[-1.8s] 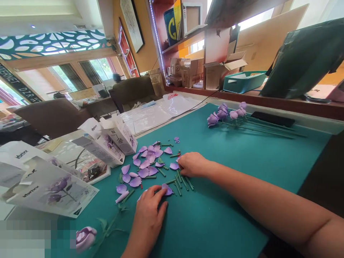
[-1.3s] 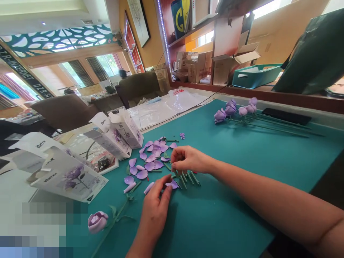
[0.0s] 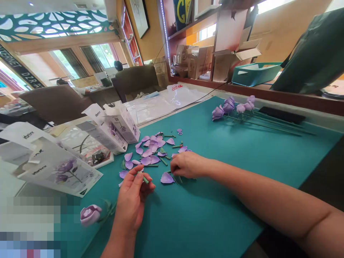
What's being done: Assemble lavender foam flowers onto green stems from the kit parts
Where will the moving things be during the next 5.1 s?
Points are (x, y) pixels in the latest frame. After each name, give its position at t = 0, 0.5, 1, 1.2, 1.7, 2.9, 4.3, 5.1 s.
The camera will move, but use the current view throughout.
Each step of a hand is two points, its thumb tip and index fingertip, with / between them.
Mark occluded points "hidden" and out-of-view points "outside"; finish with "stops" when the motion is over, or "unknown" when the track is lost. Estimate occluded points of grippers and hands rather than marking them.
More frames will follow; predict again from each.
green stem segment: (145, 179) (147, 175) (151, 174) (153, 175) (158, 175) (163, 181) (159, 178) (161, 179)
green stem segment: hidden hidden hidden hidden hidden hidden (182, 171) (163, 169)
small red connector pin: (192, 165) (192, 165) (192, 165) hidden hidden hidden (162, 176) (162, 176)
left hand: (144, 170)/(143, 168) (153, 173)/(148, 163) (157, 174)/(154, 169) (158, 174)/(155, 169) (161, 177)/(161, 174) (165, 180)/(168, 180) (162, 178)/(163, 177) (165, 179)/(166, 176)
right hand: (176, 171)/(174, 173) (186, 145)/(183, 147) (191, 158)/(188, 160) (191, 162)/(188, 162) (175, 163)/(173, 163) (164, 177)/(163, 179) (191, 170)/(187, 173) (163, 167)/(166, 163)

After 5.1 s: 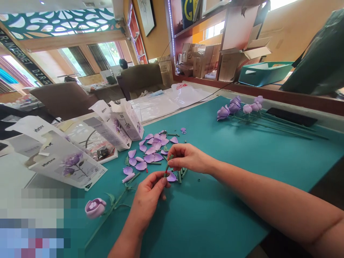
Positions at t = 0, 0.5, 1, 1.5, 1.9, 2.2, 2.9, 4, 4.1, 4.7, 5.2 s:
green stem segment: (167, 167) (168, 168) (168, 171) (166, 174) (167, 174) (163, 166) (163, 169) (166, 171) stops
small red connector pin: hidden hidden hidden hidden hidden hidden (177, 155) (168, 165) (168, 165) hidden hidden
left hand: (168, 177)/(170, 174) (168, 177)/(169, 175) (165, 177)/(168, 176) (164, 178)/(167, 183) (168, 177)/(170, 179) (165, 174)/(166, 176) (163, 175)/(166, 173) (167, 177)/(172, 177) stops
right hand: (167, 165)/(170, 161) (167, 166)/(171, 163) (171, 167)/(172, 171) (168, 169)/(169, 173) (168, 167)/(167, 170) (192, 157)/(191, 161) (185, 162)/(181, 163) (167, 165)/(170, 163) (167, 165)/(170, 164) (168, 167)/(169, 166) (165, 168)/(167, 166)

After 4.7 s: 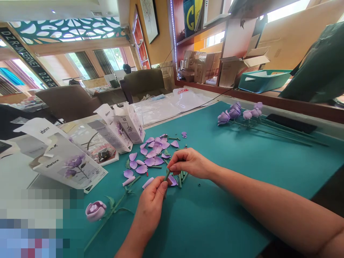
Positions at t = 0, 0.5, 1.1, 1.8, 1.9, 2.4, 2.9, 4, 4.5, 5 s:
green stem segment: hidden hidden hidden (181, 175) (181, 176) (174, 168) (168, 170) (168, 177) (167, 179) (166, 179)
small red connector pin: hidden hidden (168, 165) (164, 170) (164, 170) (164, 173) (165, 176) hidden hidden hidden
left hand: (168, 180)/(173, 183) (167, 181)/(172, 184) (166, 179)/(170, 175) (165, 178)/(168, 174) (165, 178)/(169, 175) (163, 177)/(166, 174) (167, 180)/(171, 178) (168, 181)/(171, 190) (169, 182)/(170, 192) (167, 181)/(168, 193)
right hand: (169, 171)/(170, 170) (166, 172)/(168, 170) (169, 167)/(168, 165) (188, 174)/(184, 178) (188, 175)/(184, 179) (180, 173)/(173, 170) (170, 167)/(170, 164) (172, 171)/(169, 176) (169, 174)/(168, 180) (168, 174)/(161, 174)

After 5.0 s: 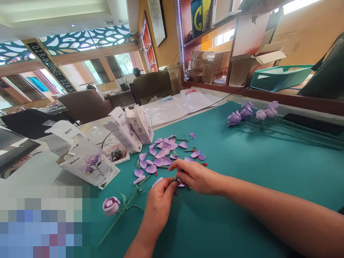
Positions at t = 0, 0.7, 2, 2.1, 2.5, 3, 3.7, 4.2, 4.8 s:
small red connector pin: (204, 165) (204, 165) hidden hidden hidden (180, 169) hidden hidden hidden
left hand: (177, 181)/(178, 193) (176, 181)/(177, 195) (171, 173)/(180, 175) (171, 173)/(180, 176) (176, 178)/(181, 179) (179, 179)/(183, 185) (178, 186)/(188, 188) (180, 188)/(189, 192) (179, 187)/(189, 191)
right hand: (178, 174)/(171, 173) (175, 169)/(183, 175) (208, 162)/(204, 165) (208, 162)/(204, 165) (199, 165)/(196, 165) (179, 169)/(182, 168) (177, 177)/(183, 177) (178, 178)/(184, 179) (178, 178)/(184, 180)

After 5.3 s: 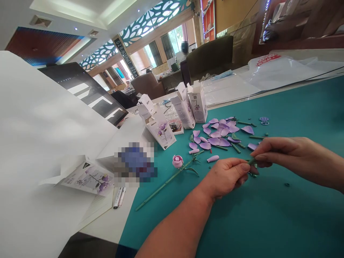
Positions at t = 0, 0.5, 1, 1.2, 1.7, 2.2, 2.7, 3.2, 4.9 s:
green stem segment: (252, 162) (251, 162) (248, 158) (247, 157) (245, 158) (245, 157) (241, 156) (235, 153) hidden
left hand: (251, 165)/(263, 174) (252, 166)/(258, 176) (249, 161)/(256, 172) (247, 161)/(254, 171) (246, 161)/(251, 171) (246, 160)/(252, 171) (241, 158)/(247, 161) (239, 155)/(238, 146) unknown
right hand: (253, 156)/(256, 161) (253, 158)/(255, 164) (249, 154)/(250, 153) (248, 153)/(249, 153) (247, 153)/(249, 155) (246, 152)/(246, 153) (251, 142)/(250, 151) (252, 150)/(246, 153) (255, 138)/(258, 136)

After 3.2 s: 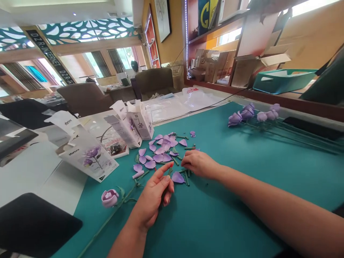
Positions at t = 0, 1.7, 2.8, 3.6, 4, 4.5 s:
green stem segment: hidden (178, 159) (176, 168) (174, 169) stops
right hand: (185, 164)/(182, 167) (180, 156)/(181, 154) (180, 160)/(179, 161) (178, 162)/(176, 164) (176, 164)/(174, 167) (174, 165)/(176, 168)

